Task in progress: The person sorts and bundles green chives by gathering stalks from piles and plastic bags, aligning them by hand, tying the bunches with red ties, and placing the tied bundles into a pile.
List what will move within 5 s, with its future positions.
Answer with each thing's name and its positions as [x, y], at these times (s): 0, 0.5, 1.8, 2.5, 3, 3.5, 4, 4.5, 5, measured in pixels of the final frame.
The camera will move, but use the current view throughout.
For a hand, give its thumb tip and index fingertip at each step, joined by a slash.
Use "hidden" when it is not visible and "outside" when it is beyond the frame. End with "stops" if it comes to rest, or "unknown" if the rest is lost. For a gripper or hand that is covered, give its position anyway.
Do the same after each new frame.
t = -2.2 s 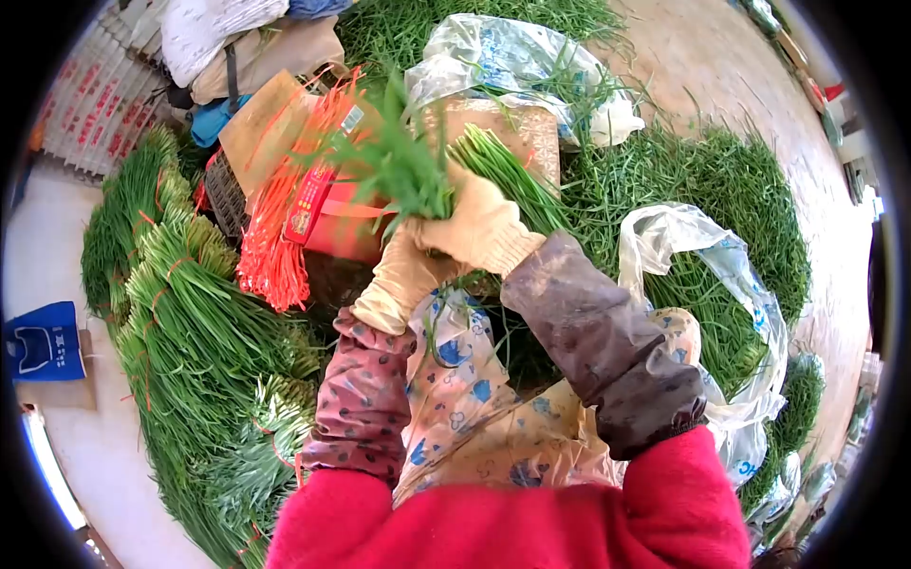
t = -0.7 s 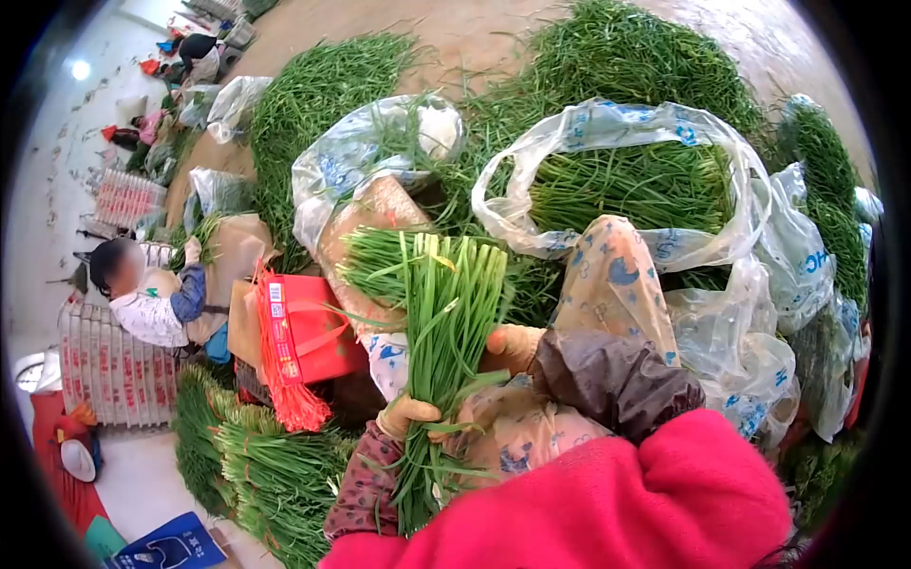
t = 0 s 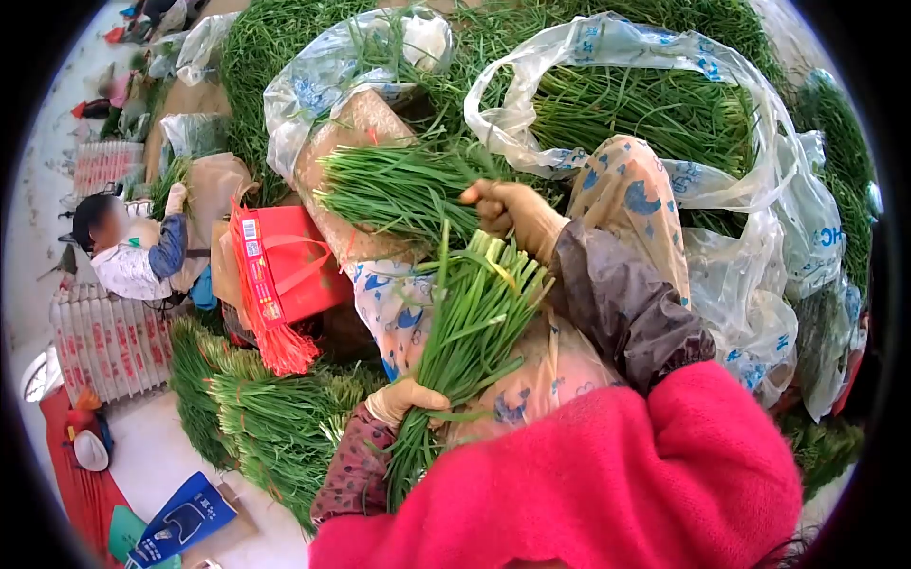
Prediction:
bunch of green chives: [464, 334] [437, 351] [399, 325] [476, 320] [461, 325] [452, 330] [463, 335] [463, 340] [476, 325]
left hand: [444, 404]/[464, 383] [435, 403]/[449, 383] [413, 397]/[413, 382] [372, 377]/[343, 299] [472, 385]/[451, 330] [476, 385]/[445, 342] [441, 370]/[419, 335] [445, 367]/[415, 335] [453, 359]/[443, 336]
right hand: [479, 182]/[463, 192] [441, 276]/[441, 247] [474, 230]/[468, 221] [457, 219]/[416, 255] [502, 194]/[500, 200] [535, 253]/[543, 247] [477, 287]/[453, 257] [481, 301]/[463, 266] [473, 246]/[466, 222]

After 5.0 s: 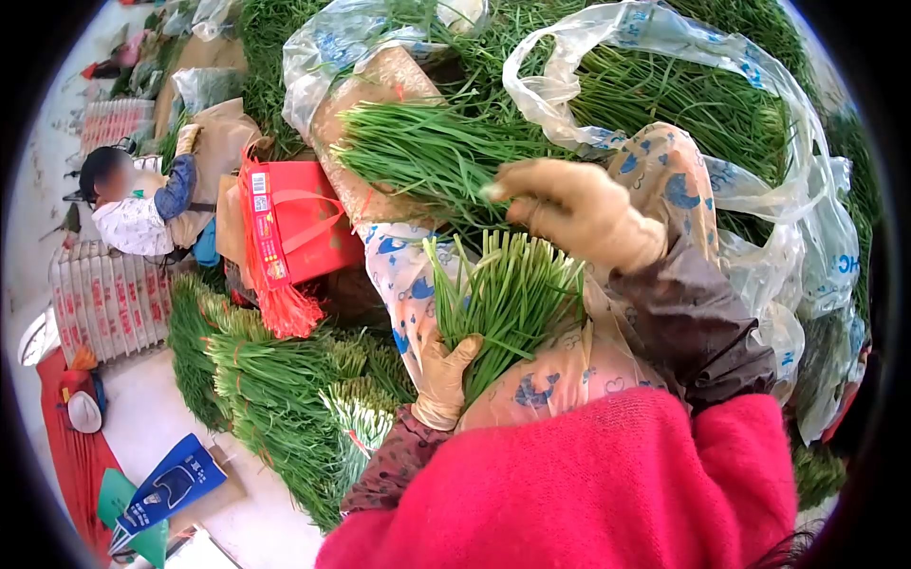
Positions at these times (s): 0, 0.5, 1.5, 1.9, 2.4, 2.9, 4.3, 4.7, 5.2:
bunch of green chives: [501, 302] [514, 301] [486, 307] [460, 311] [469, 315] [468, 314] [458, 317] [472, 321] outside
left hand: [474, 336]/[463, 310] [496, 358]/[478, 307] [461, 357]/[454, 326] [452, 370]/[429, 342] [457, 374]/[444, 333] [467, 373]/[448, 335] [415, 349]/[441, 300] [473, 329]/[486, 304] [495, 328]/[498, 308]
right hand: [513, 215]/[506, 188] [553, 34]/[552, 39] [538, 141]/[560, 143] [521, 279]/[517, 268] [533, 19]/outside [502, 264]/[514, 244] [536, 276]/[486, 219] [448, 286]/[416, 240] unknown

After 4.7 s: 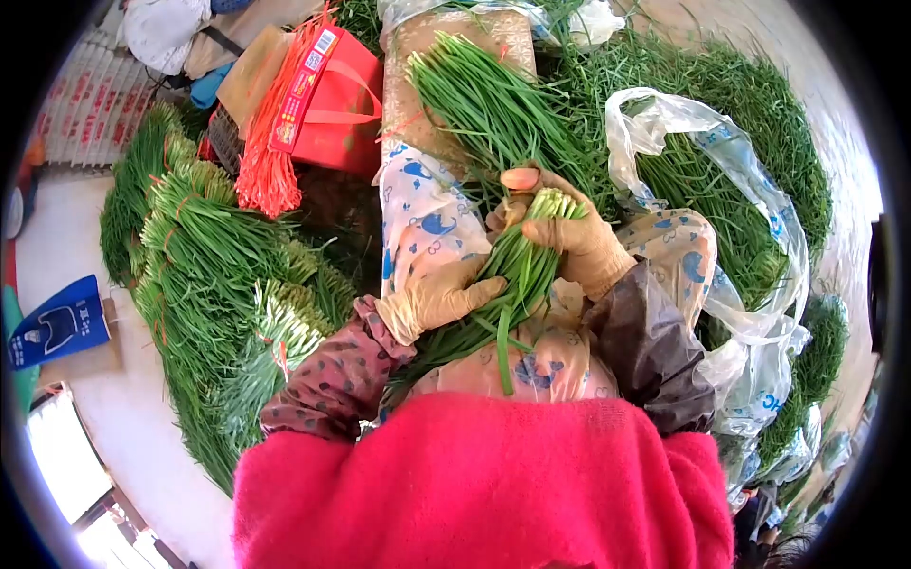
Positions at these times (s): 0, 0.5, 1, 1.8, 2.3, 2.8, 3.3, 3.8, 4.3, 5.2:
bunch of green chives: [510, 277] [792, 115] [747, 56] [420, 133] [419, 139] [449, 180] [470, 197] [511, 185] [501, 153] [482, 99]
left hand: [502, 286]/[505, 271] [492, 297]/[499, 281] [545, 196]/[494, 20] [384, 80]/[354, 14] [410, 111]/[391, 48] [434, 147]/[443, 90] [464, 191]/[499, 138] [534, 186]/[536, 119] [508, 140]/[499, 115] [494, 220]/[502, 208]

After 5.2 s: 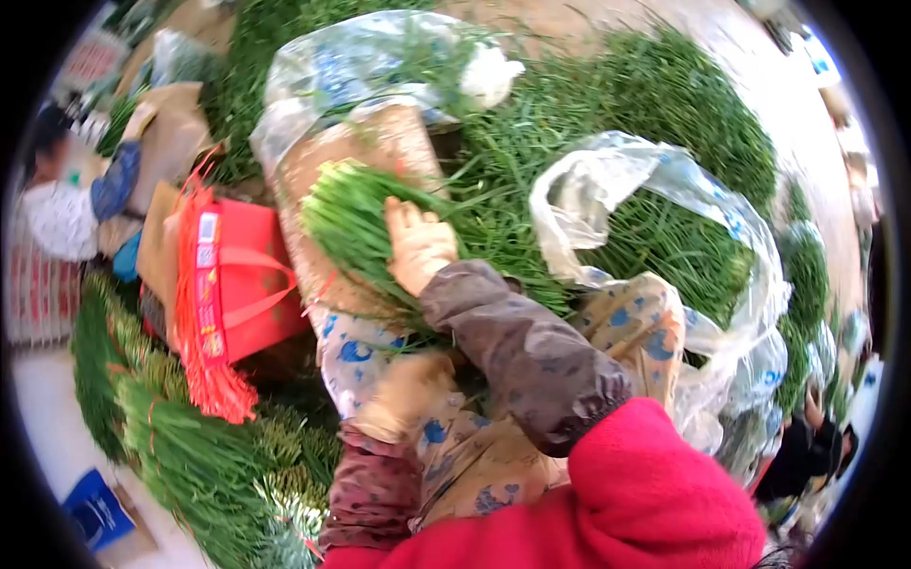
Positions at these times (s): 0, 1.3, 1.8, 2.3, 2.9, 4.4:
bunch of green chives: [391, 235] [428, 253] [428, 253] [428, 253] hidden hidden
left hand: [448, 386]/[452, 364] [426, 237]/[422, 209] [427, 243]/[423, 210] [427, 245]/[423, 209] [505, 272]/[535, 257] [606, 240]/[591, 224]
right hand: [398, 253]/[400, 198] [483, 408]/[478, 404] [412, 294]/[409, 308] [457, 404]/[455, 401] [678, 315]/[687, 289] [627, 228]/[617, 205]

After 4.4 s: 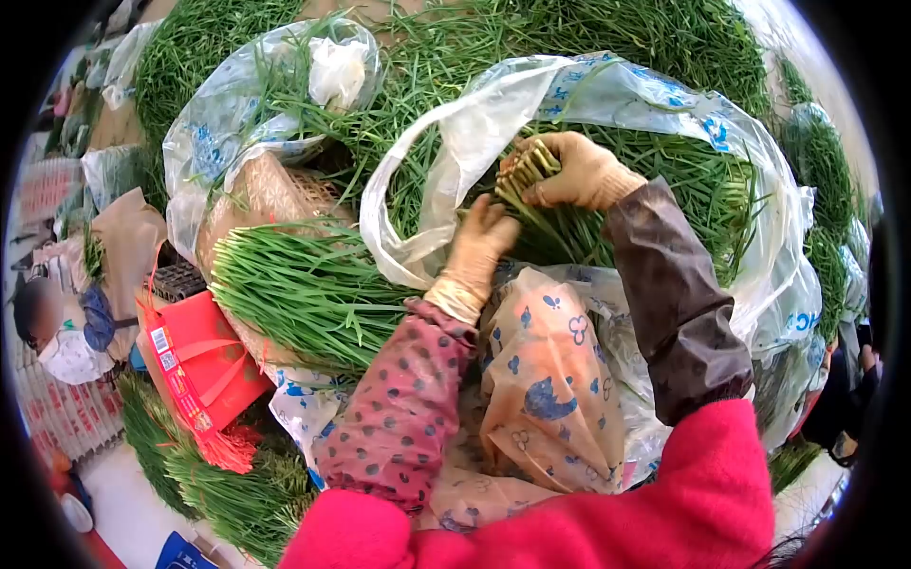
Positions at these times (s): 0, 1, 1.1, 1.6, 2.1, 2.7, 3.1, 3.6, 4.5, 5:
bunch of green chives: [555, 206] [667, 221] [713, 244] hidden [318, 496] [182, 452] [133, 405] [184, 431] [290, 540] [291, 539]
left hand: [508, 221]/[495, 199] [529, 220]/[555, 186] [528, 221]/[555, 187] [595, 272]/[605, 229] [276, 517]/[355, 465] [227, 498]/[212, 439] [213, 411]/[204, 391] [241, 413]/[213, 390] [355, 568]/[362, 506] [316, 566]/[295, 494]
right hand: [529, 198]/[512, 168] [654, 209]/[661, 167] [755, 233]/[764, 184] unknown

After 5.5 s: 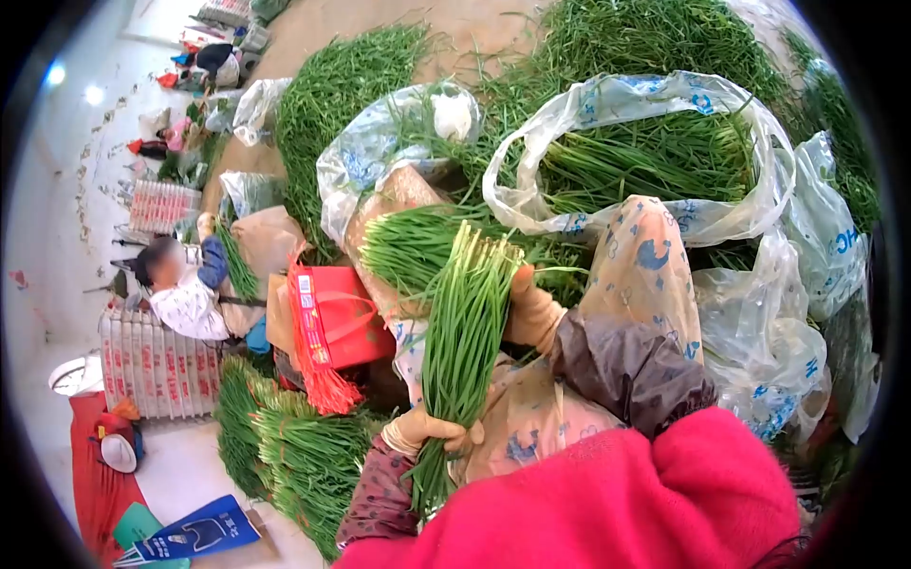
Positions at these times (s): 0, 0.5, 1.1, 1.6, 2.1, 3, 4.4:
bunch of green chives: [458, 349] [469, 385] [464, 376] [436, 383] [387, 390] [412, 394] [423, 390]
left hand: [458, 433]/[482, 393] [454, 456]/[468, 439] [432, 446]/[440, 402] [393, 449]/[406, 402] [360, 446]/[373, 407] [376, 454]/[386, 421] [383, 450]/[385, 414]
right hand: [536, 271]/[453, 270] [571, 222]/[557, 224] [464, 419]/[414, 411] [543, 324]/[542, 321] [501, 339]/[494, 307] [537, 297]/[548, 280] [498, 348]/[479, 299]

